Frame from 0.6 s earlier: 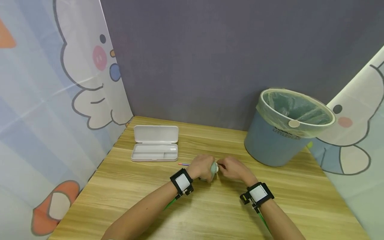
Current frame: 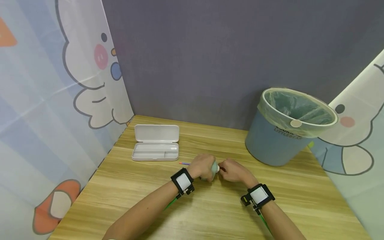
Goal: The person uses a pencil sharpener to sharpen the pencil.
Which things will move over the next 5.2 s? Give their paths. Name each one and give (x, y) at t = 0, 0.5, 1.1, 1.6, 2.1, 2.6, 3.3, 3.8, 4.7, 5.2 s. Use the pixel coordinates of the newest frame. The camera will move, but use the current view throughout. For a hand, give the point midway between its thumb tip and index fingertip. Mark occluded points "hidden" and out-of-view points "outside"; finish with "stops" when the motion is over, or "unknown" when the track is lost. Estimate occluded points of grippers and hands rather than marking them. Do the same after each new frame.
right hand: (222, 175) (222, 179) (221, 184) (221, 187) (221, 188) (222, 186) (223, 181) (225, 176) (225, 169) (225, 167)

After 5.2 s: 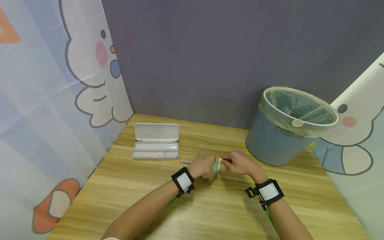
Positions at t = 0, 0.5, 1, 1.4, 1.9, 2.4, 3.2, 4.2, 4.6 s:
right hand: (226, 167) (225, 166) (223, 166) (223, 170) (222, 173) (221, 175) (220, 180) (220, 187) (221, 187)

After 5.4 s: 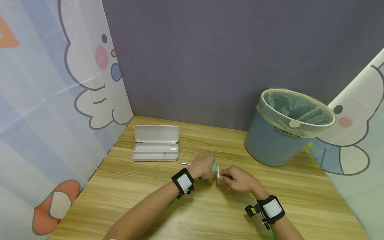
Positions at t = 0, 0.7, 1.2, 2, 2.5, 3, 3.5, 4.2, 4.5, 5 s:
right hand: (222, 185) (223, 179) (224, 176) (224, 169) (223, 167) (222, 166) (221, 168) (221, 175) (220, 179) (220, 183)

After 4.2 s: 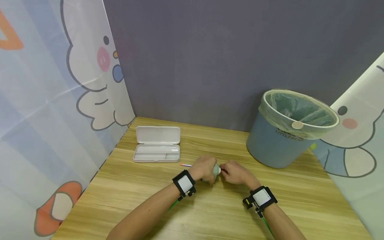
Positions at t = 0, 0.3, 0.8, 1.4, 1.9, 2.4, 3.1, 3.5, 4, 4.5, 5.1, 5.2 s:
right hand: (223, 176) (222, 181) (222, 185) (222, 188) (225, 189) (225, 187) (227, 184) (226, 178) (227, 173) (227, 172) (225, 168) (225, 168)

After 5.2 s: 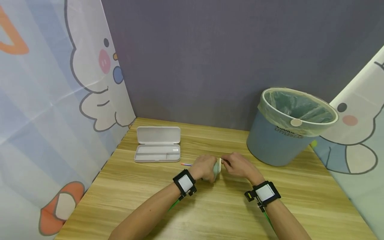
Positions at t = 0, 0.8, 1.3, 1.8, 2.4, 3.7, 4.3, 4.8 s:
right hand: (225, 167) (224, 174) (222, 179) (222, 184) (223, 186) (227, 184) (227, 177) (226, 173)

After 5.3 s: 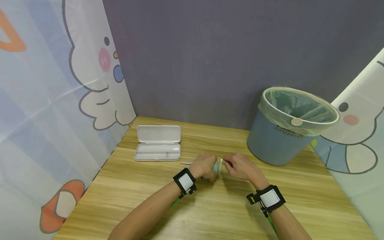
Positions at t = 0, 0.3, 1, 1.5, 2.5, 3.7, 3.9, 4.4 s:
right hand: (227, 168) (226, 166) (223, 170) (223, 174) (222, 184) (226, 185) (226, 185) (227, 181)

